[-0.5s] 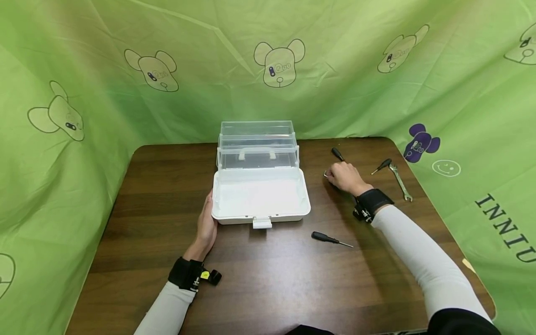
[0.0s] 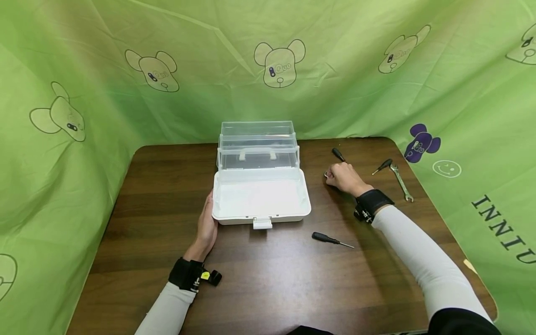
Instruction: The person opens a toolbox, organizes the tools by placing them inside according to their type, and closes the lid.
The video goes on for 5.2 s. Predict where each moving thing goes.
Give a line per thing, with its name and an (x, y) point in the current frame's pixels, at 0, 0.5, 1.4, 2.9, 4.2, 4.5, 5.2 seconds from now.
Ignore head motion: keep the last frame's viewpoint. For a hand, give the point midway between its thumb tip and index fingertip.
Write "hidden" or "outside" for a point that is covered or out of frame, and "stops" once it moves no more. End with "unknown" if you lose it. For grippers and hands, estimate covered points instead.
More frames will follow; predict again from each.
small silver hex key: (327, 175) (327, 172) (319, 145) (281, 119) (275, 129) (274, 129) (279, 134)
right hand: (339, 179) (337, 175) (334, 146) (299, 114) (283, 127) stops

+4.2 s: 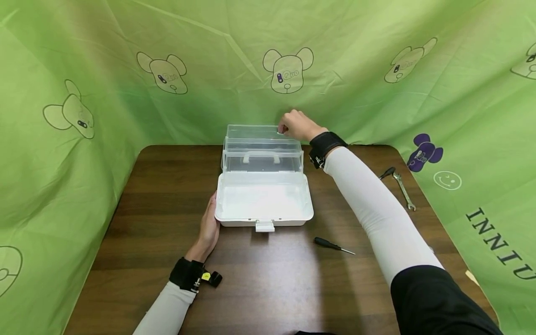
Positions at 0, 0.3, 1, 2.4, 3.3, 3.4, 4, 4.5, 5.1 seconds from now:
right hand: (289, 131) (288, 132) (288, 131) (315, 133) (337, 156) (341, 162) (347, 185) (348, 204) (342, 225)

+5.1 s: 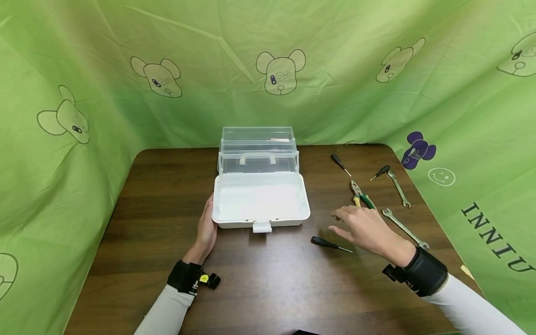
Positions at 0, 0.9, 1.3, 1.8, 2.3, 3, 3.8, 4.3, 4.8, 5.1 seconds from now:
black-handled screwdriver: (330, 245) (325, 245) (324, 242) (324, 243) (323, 245) (325, 242) (328, 225) (329, 204) (323, 187) (317, 175)
right hand: (337, 224) (333, 242) (328, 245) (324, 246) (325, 248) (325, 244) (329, 227) (328, 205) (322, 189) (316, 178)

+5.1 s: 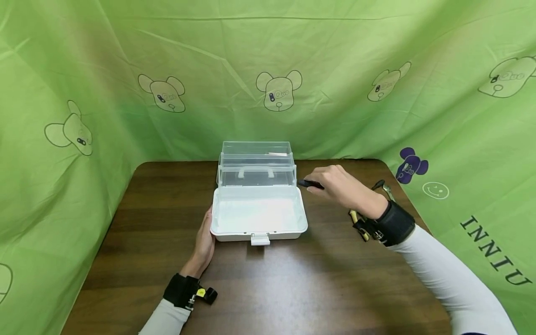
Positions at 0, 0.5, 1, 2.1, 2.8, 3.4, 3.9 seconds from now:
black-handled screwdriver: (314, 185) (298, 165) (284, 150) (268, 154) (267, 163) (272, 161) (272, 161)
right hand: (313, 188) (299, 168) (286, 155) (271, 159) (269, 164) (271, 160) (286, 150)

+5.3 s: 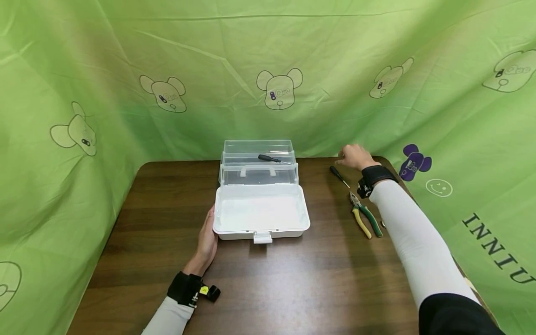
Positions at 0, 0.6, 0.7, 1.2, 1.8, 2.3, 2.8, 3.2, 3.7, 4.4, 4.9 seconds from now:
black-handled screwdriver: (339, 177) (339, 177) (336, 172) (336, 173) (333, 176) (334, 173) (331, 165) (332, 160) (328, 154) (305, 142) (287, 137)
right hand: (344, 160) (342, 173) (342, 174) (343, 176) (341, 178) (340, 174) (337, 166) (338, 163) (335, 157) (307, 142) (289, 139)

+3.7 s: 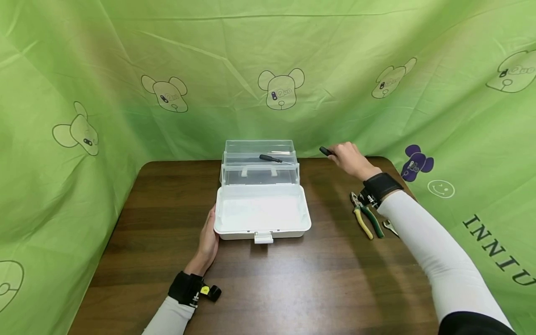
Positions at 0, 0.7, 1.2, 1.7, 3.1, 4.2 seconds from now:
black-handled screwdriver: (330, 154) (307, 143) (288, 137) (272, 145) (274, 159) (274, 163)
right hand: (336, 157) (309, 143) (290, 139) (275, 148) (279, 162) (287, 152)

